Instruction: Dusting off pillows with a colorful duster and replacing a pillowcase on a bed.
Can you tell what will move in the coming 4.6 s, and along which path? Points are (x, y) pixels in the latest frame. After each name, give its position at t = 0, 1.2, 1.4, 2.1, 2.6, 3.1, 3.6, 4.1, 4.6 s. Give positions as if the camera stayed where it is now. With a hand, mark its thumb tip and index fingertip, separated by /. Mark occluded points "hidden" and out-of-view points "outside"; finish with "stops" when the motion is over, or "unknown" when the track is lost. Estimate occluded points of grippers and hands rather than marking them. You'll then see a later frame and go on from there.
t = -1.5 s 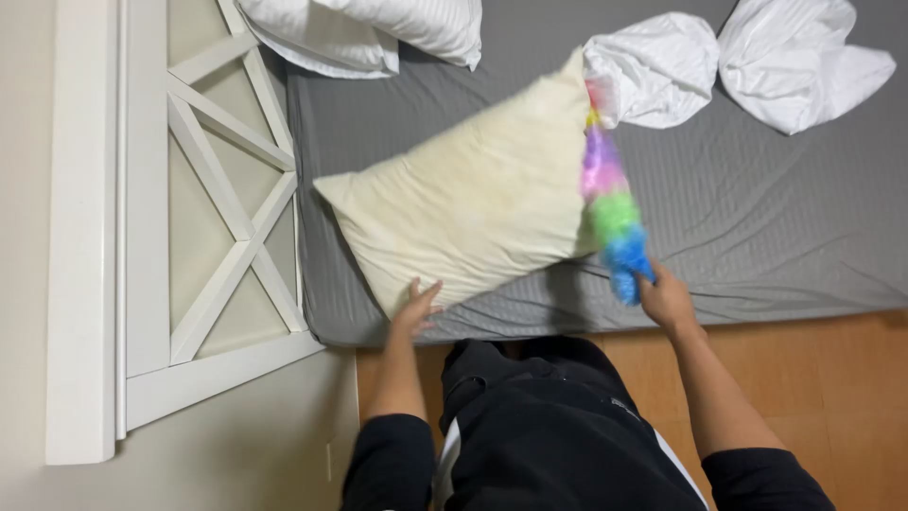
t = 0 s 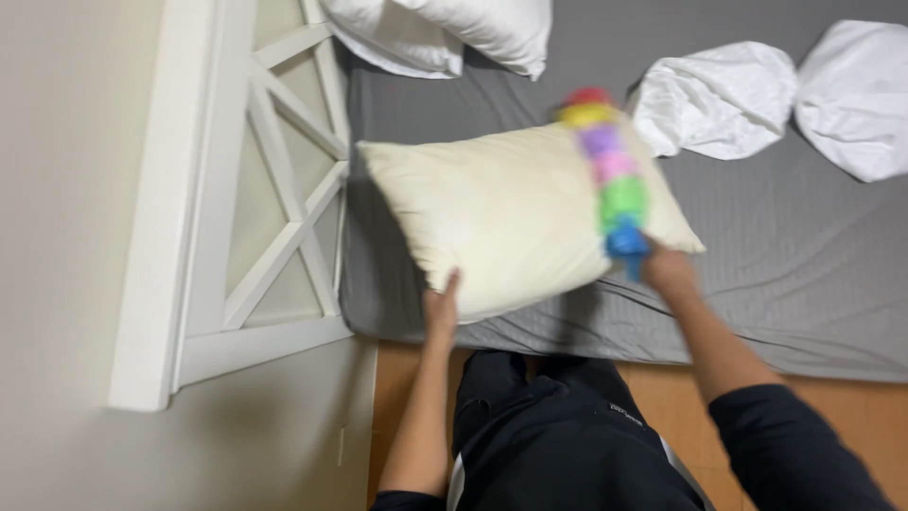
cream pillow: (518, 213) (544, 197) (555, 196) (505, 237) (497, 240) (506, 229) (520, 235) (527, 246) (541, 233)
rainbow duster with purple handle: (617, 182) (565, 178) (501, 257) (652, 198) (604, 188) (562, 210) (527, 249) (485, 279) (478, 326)
left hand: (459, 270)/(457, 266) (434, 244)/(465, 230) (441, 244)/(465, 229) (437, 338)/(412, 335) (435, 330)/(409, 330) (423, 311)/(415, 330) (411, 291)/(427, 292) (420, 335)/(417, 342) (414, 350)/(429, 347)
right hand: (640, 255)/(640, 231) (599, 301)/(594, 258) (591, 325)/(579, 287) (681, 255)/(685, 237) (637, 268)/(631, 245) (613, 298)/(602, 265) (581, 335)/(569, 298) (559, 334)/(557, 309) (563, 386)/(547, 357)

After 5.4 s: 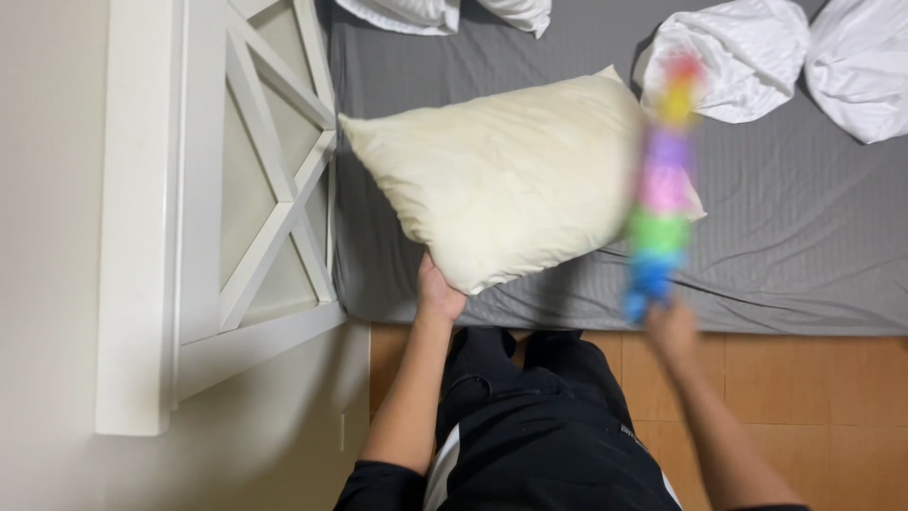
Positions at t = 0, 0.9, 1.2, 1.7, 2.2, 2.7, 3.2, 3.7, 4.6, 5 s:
cream pillow: (514, 173) (538, 202) (535, 202) (532, 199) (545, 198) (518, 190) (545, 187) (504, 208) (501, 211) (497, 214)
rainbow duster with purple handle: (663, 199) (541, 200) (578, 109) (664, 113) (703, 149) (613, 184) (469, 252) (727, 112) (544, 162) (641, 209)
left hand: (432, 239)/(456, 221) (452, 268)/(468, 255) (482, 275)/(493, 275) (479, 289)/(489, 280) (439, 271)/(450, 263) (393, 262)/(414, 251) (395, 258)/(416, 248) (421, 310)/(402, 316) (425, 306)/(391, 313) (427, 299)/(396, 304)
right hand: (654, 300)/(653, 305) (624, 261)/(624, 244) (624, 227)/(623, 205) (667, 196)/(675, 196) (710, 221)/(714, 228) (648, 287)/(650, 294) (584, 304)/(582, 298) (693, 230)/(699, 206) (592, 253)/(595, 256) (683, 267)/(681, 244)

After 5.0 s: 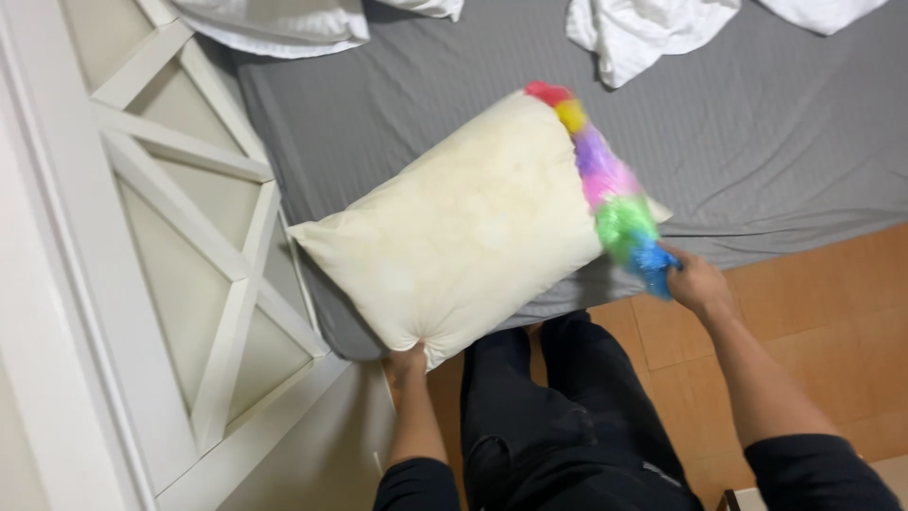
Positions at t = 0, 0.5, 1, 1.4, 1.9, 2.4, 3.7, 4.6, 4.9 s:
cream pillow: (468, 227) (444, 221) (462, 223) (475, 209) (477, 212) (472, 216) (481, 247) (449, 492) outside
rainbow duster with purple handle: (613, 199) (571, 188) (600, 188) (476, 266) (438, 316) (422, 323) (671, 145) (680, 393) (680, 393)
left hand: (424, 339)/(395, 351) (375, 329)/(387, 327) (372, 303)/(393, 285) (355, 287)/(377, 268) (355, 291)/(374, 271) (357, 290)/(373, 272) (442, 376)/(427, 351) outside outside
right hand: (674, 253)/(666, 227) (592, 305)/(585, 272) (619, 265)/(610, 234) (582, 305)/(556, 275) (564, 331)/(536, 298) (563, 347)/(534, 315) (703, 203)/(699, 183) (529, 294)/(503, 298) (465, 448)/(443, 447)

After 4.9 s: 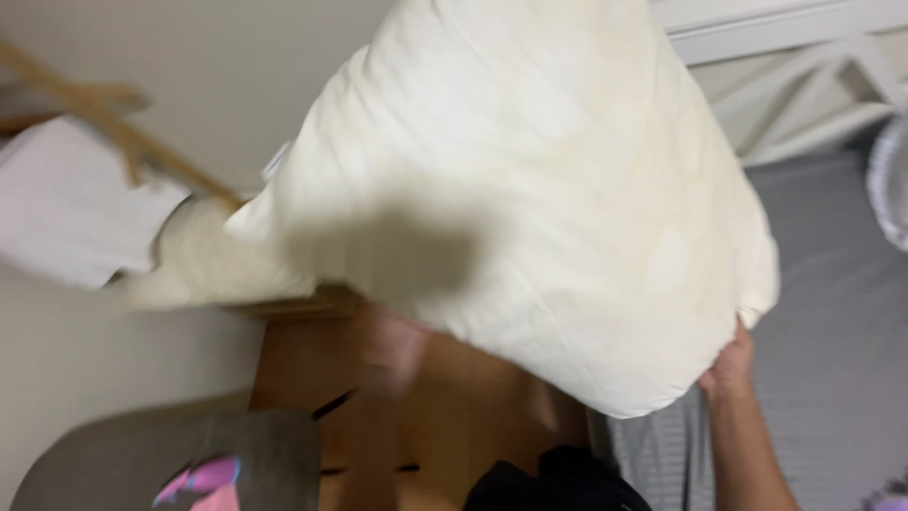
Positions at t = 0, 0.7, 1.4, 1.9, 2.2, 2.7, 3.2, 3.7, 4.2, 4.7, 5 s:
cream pillow: (532, 192) (465, 267) (446, 233) (383, 208) (410, 187) (500, 224) (551, 131) (513, 198) (479, 180) (486, 156) (476, 116)
left hand: (437, 337)/(444, 284) (409, 304)/(424, 299) (383, 290)/(382, 279) (431, 251)/(427, 245) (493, 226)/(491, 220) (555, 218)/(564, 194) (579, 215)/(572, 178) (490, 210)/(479, 184) (467, 202)/(456, 188) (459, 210)/(450, 204) (478, 245)/(474, 226)
right hand: (735, 311)/(707, 293) (571, 243)/(575, 234) (566, 245)/(574, 222) (455, 229)/(472, 222) (521, 236)/(541, 234) (642, 306)/(656, 305) (688, 243)/(736, 243) (565, 265)/(595, 248) (535, 196)/(564, 181) (542, 202)/(565, 182) (550, 199)/(572, 179)

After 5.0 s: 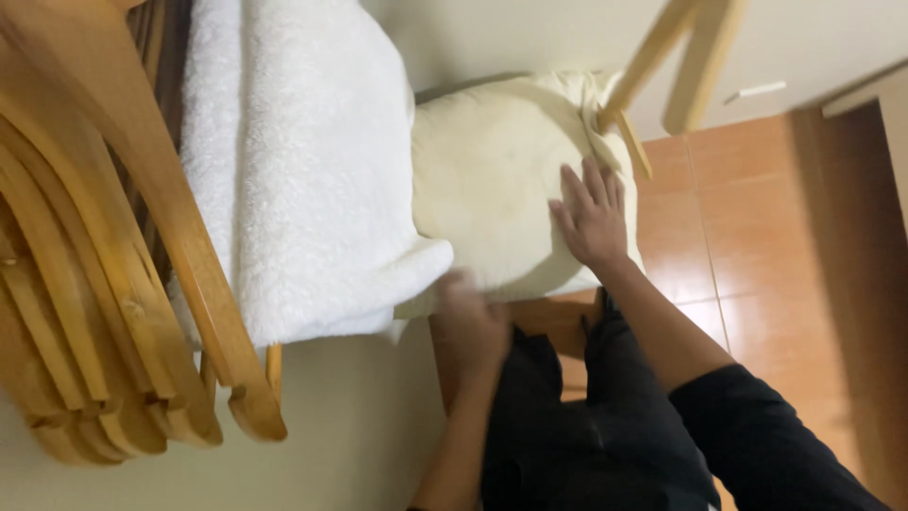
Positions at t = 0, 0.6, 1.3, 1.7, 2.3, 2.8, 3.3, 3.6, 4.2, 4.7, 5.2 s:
cream pillow: (499, 192) (274, 452) (274, 452) hidden hidden hidden hidden hidden hidden hidden hidden
white striped pillow: hidden hidden hidden outside outside outside outside outside outside (907, 128) outside
left hand: (491, 296)/(475, 275) (562, 351)/(551, 301) (767, 492)/(771, 433) outside outside outside outside outside (744, 182)/(729, 186) (887, 144)/(828, 87) (895, 165)/(824, 149)
right hand: (550, 205)/(564, 168) (573, 293)/(554, 291) outside/(794, 440) outside/(826, 494) outside outside outside outside (868, 348)/(889, 373) outside outside

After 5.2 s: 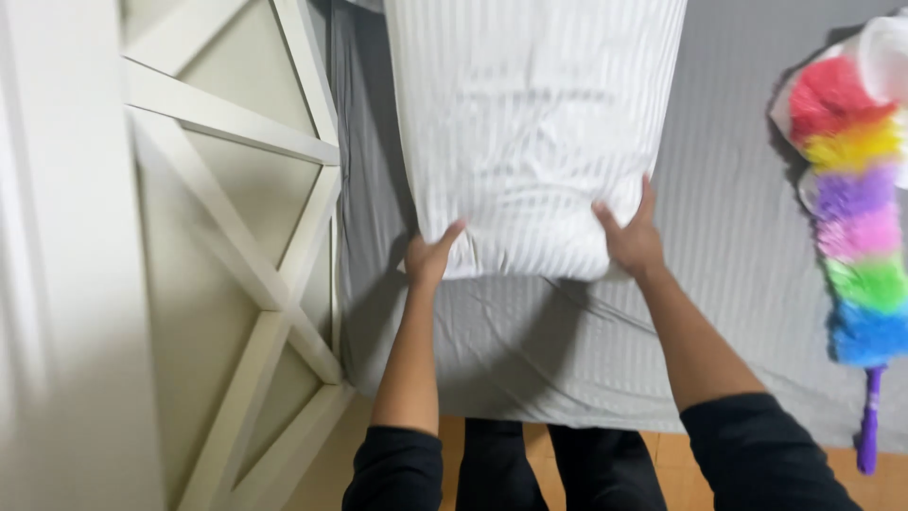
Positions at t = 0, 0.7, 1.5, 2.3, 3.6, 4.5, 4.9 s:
rainbow duster with purple handle: (860, 241) (860, 241) (826, 132) (657, 147) (657, 212) outside (850, 209)
white striped pillow: (532, 121) (682, 186) (774, 294) (659, 266) (673, 219) (697, 269) (674, 269)
left hand: (465, 224)/(431, 228) (616, 360)/(640, 336) outside/(641, 418) (516, 416)/(582, 368) (517, 368)/(558, 309) (572, 502)/(640, 471) outside/(665, 500)
right hand: (596, 205)/(652, 179) (711, 416)/(691, 401) outside (808, 487)/(820, 458) outside outside/(904, 457) (899, 498)/(890, 486)

